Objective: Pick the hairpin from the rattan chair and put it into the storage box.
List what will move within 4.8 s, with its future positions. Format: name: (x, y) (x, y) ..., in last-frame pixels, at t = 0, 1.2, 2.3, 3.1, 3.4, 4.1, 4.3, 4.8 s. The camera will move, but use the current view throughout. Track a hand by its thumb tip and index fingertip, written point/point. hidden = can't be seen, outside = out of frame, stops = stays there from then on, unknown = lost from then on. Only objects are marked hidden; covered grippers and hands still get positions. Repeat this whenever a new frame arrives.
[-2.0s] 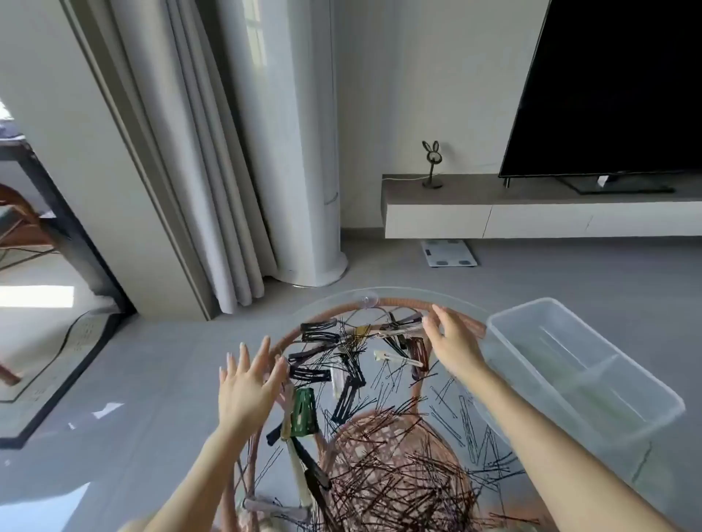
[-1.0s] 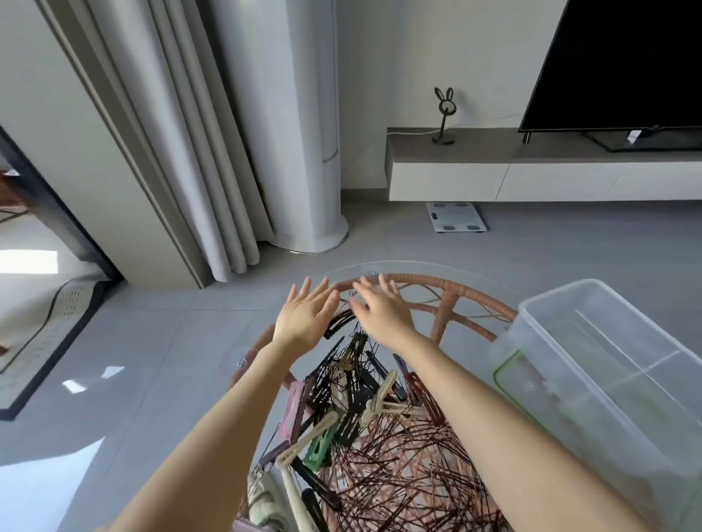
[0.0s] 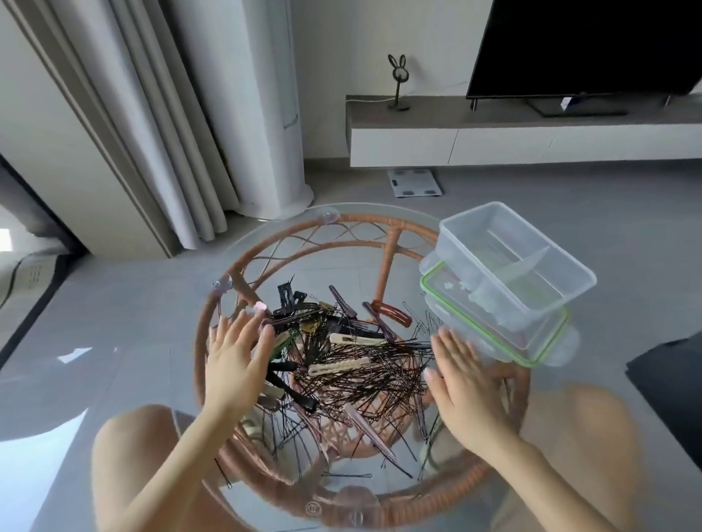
clear plastic storage box: (513, 263) (513, 263) (513, 263) (470, 276) stops
green-rimmed clear lid: (497, 315) (497, 315) (497, 315) (471, 322) (489, 332) stops
pile of black bobby pins: (367, 378) (356, 379) (354, 351) (356, 365) (339, 365) (355, 364) stops
red-brown hair clip: (392, 314) (370, 317) (365, 305) (365, 305) (365, 305) hidden hidden hidden
pink hair clip: (259, 309) (283, 302) (277, 308) stops
left hand: (271, 326)/(262, 304) (319, 323)/(308, 302) (357, 339)/(347, 313) (286, 310)/(282, 307) (315, 368)/(294, 318) (312, 366)/(300, 348) (312, 367)/(304, 350) (309, 325)/(306, 318)
right hand: (431, 369)/(429, 327) (381, 342)/(380, 311) (343, 371)/(366, 322) (478, 328)/(473, 316) (367, 348)/(366, 324) (337, 339)/(335, 324) (339, 335)/(333, 330) (335, 286)/(337, 277)

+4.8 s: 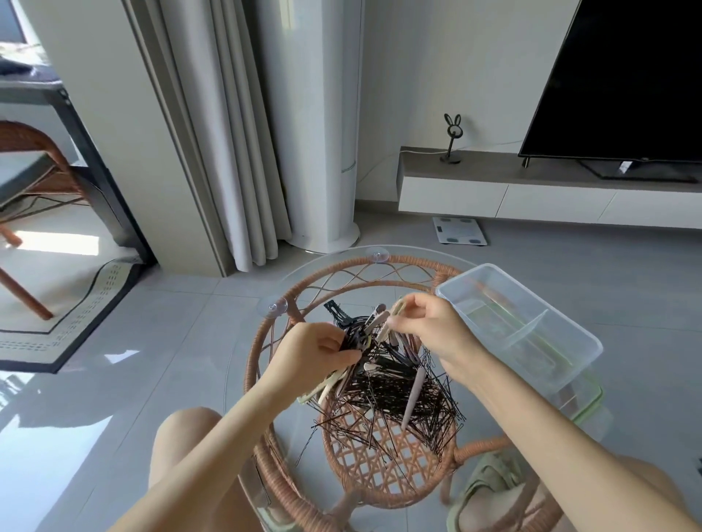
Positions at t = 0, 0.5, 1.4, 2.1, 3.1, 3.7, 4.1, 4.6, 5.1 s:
pink hair clip: (326, 334) (326, 334) (326, 334) (326, 334) (326, 334) (326, 334) (326, 334) (333, 328) (332, 317)
long mauve hair clip: (414, 397) (414, 397) (414, 397) (414, 397) (400, 359) (485, 297) (503, 307) stops
beige hair clip: (388, 388) (388, 388) (388, 388) (388, 388) (381, 351) (446, 326) (478, 313) stops
left hand: (359, 354)/(355, 346) (371, 335)/(367, 326) (416, 336)/(404, 328) (440, 282)/(435, 288) (382, 364)/(375, 355) (479, 284)/(459, 296) (340, 339)/(320, 327) (338, 342)/(325, 344) (338, 326)/(319, 335)
right hand: (386, 320)/(389, 313) (390, 294)/(393, 309) (421, 327)/(438, 346) (484, 292)/(488, 284) (414, 347)/(415, 349) (488, 279)/(508, 289) (423, 375)/(421, 367) (389, 346)/(409, 341) (391, 336)/(427, 335)

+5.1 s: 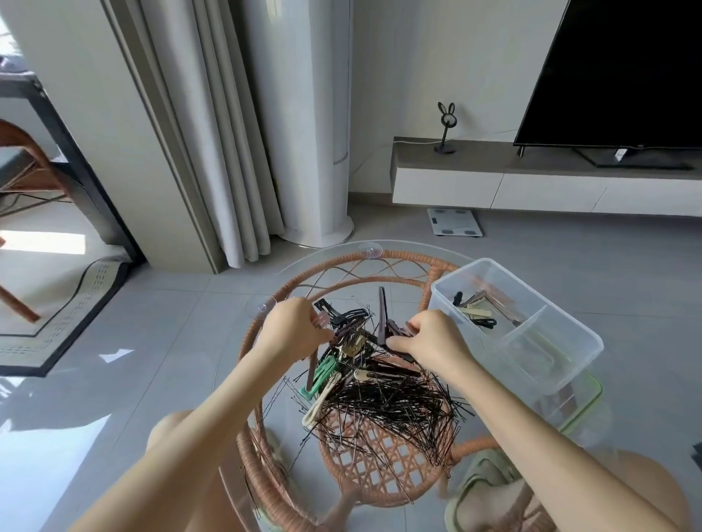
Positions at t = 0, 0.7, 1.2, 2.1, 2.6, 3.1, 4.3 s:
red-brown hair clip: (397, 332) (477, 298) (521, 274) (500, 266) (489, 281) (485, 294) (485, 294)
pink hair clip: (321, 320) (416, 304) (487, 291) stops
left hand: (329, 328)/(309, 338) (419, 258)/(408, 283) (504, 243)/(485, 261) (492, 269)/(497, 274) (483, 281)/(490, 288) (452, 262)/(461, 273) (338, 333)/(335, 320)
right hand: (385, 338)/(422, 337) (474, 265)/(483, 290) (526, 250)/(532, 264) (543, 253)/(543, 268) (531, 307)/(581, 317) (499, 274)/(500, 285) (399, 340)/(421, 354)

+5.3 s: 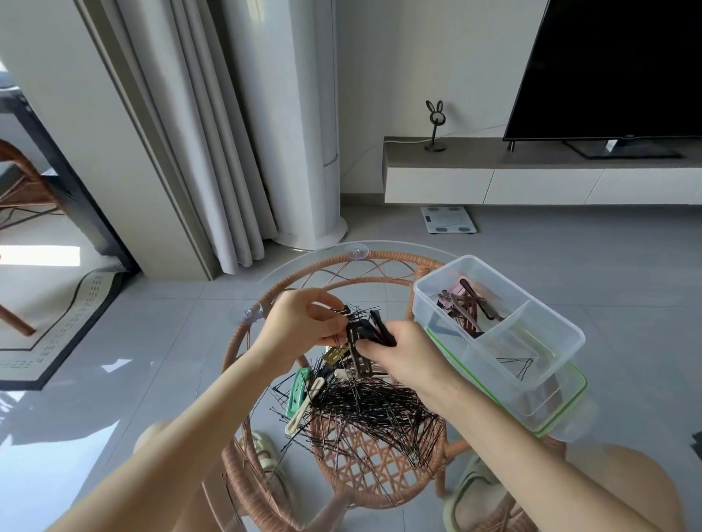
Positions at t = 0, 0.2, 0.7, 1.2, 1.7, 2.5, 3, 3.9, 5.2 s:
long cream hair clip: (305, 406) (305, 406) (305, 406) (305, 406) (305, 406) (305, 406) (305, 406) hidden (383, 318)
black snap hair clip: (367, 329) (429, 290) (451, 301) hidden hidden hidden hidden hidden hidden
left hand: (343, 322)/(341, 313) (339, 328)/(338, 317) (314, 321)/(307, 300) (329, 313)/(326, 308) (343, 308)/(341, 303) (312, 335)/(303, 321) (284, 347)/(288, 351) (309, 358)/(295, 381) (372, 298)/(359, 317)
right hand: (358, 343)/(369, 357) (424, 295)/(434, 312) (379, 318)/(389, 319) (367, 304)/(375, 311) (355, 284)/(355, 300) (352, 304)/(349, 297) (358, 316)/(364, 319) (362, 379)/(373, 378) (381, 337)/(393, 351)

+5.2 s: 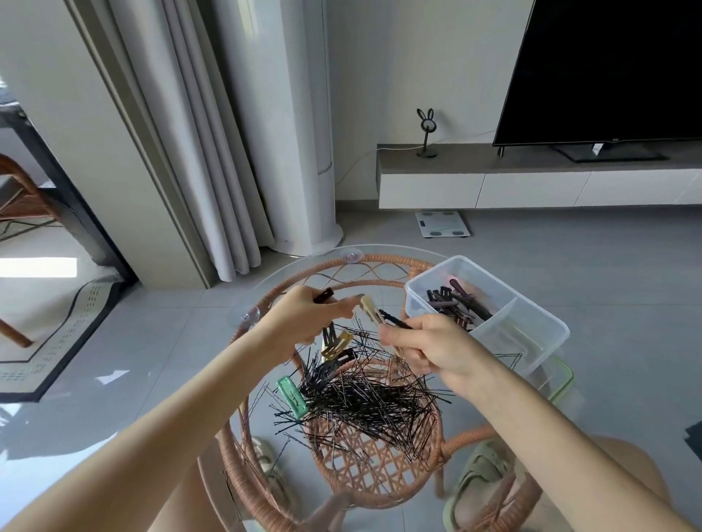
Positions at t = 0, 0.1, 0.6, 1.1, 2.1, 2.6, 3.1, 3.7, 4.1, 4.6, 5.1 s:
green hair clip: (292, 396) (292, 396) (292, 396) (294, 398) (298, 402) (309, 332) (436, 288) stops
amber hair clip: (337, 346) (337, 346) (337, 346) (337, 346) (338, 346) (392, 327) (451, 302) stops
long cream hair clip: (375, 315) (379, 314) (372, 283) (454, 294) (447, 299) (447, 299) hidden hidden hidden hidden hidden
black rectangular hair clip: hidden hidden hidden hidden hidden (316, 376) (316, 376) (316, 376) (316, 376) (320, 375) (348, 343)
black and cream hair clips: hidden hidden hidden hidden hidden (340, 358) (340, 358) (333, 358) (350, 339) (381, 310) (443, 293)
left hand: (364, 296)/(353, 316) (372, 294)/(361, 321) (362, 253)/(361, 273) (458, 269)/(452, 278) (303, 409)/(300, 389) (319, 341)/(312, 351) (419, 268)/(426, 268) (331, 361)/(326, 350) (328, 345)/(333, 341) (329, 352)/(332, 337) (357, 317)/(348, 316)
right hand: (373, 333)/(385, 347) (379, 337)/(388, 352) (387, 359)/(410, 376) (468, 275)/(459, 292) (333, 358)/(336, 351) (378, 324)/(378, 321) (460, 281)/(484, 272) (339, 358)/(325, 342) (353, 357)/(362, 354) (380, 322)/(370, 319) (432, 283)/(431, 293)

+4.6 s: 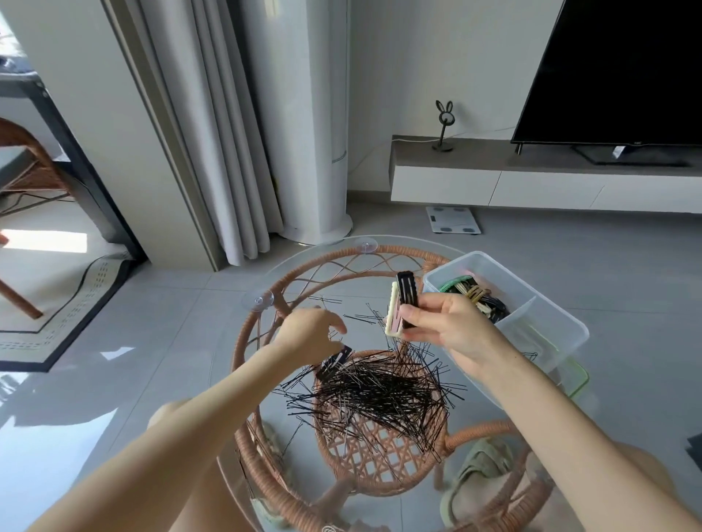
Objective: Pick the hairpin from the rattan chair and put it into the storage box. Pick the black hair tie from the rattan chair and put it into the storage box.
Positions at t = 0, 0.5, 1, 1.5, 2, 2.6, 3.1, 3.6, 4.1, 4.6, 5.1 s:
pile of black bobby pins: (376, 395) (376, 395) (376, 395) (350, 389) (353, 391) (357, 396) (361, 381) (373, 389) (395, 383) stops
black rectangular hair clip: (333, 363) (363, 332) (456, 291) (456, 291) hidden hidden hidden hidden hidden hidden hidden
black and cream hair clips: (401, 302) (467, 287) (488, 309) (488, 309) hidden hidden hidden hidden hidden hidden hidden
small bunch of black bobby pins: hidden hidden hidden hidden hidden hidden hidden (430, 380) (562, 344) (513, 347) (535, 362)
small bunch of black bobby pins: hidden hidden hidden hidden hidden hidden hidden (344, 356) (390, 342) (480, 326) (562, 321)
left hand: (343, 341)/(346, 326) (373, 307)/(364, 306) (415, 247)/(410, 250) (337, 330)/(335, 308) (346, 297)/(350, 286) (357, 446)/(323, 342) (343, 394)/(339, 360) (340, 351)/(343, 352) (382, 333)/(386, 340) (475, 309)/(480, 319) (532, 317)/(537, 326)
right hand: (399, 313)/(390, 310) (455, 277)/(453, 287) (493, 275)/(487, 286) (372, 397)/(376, 349) (362, 311)/(368, 296) (382, 476)/(395, 362) (388, 416)/(381, 387) (418, 366)/(419, 351) (543, 334)/(548, 325) (504, 334)/(508, 330) (577, 299)/(573, 315)

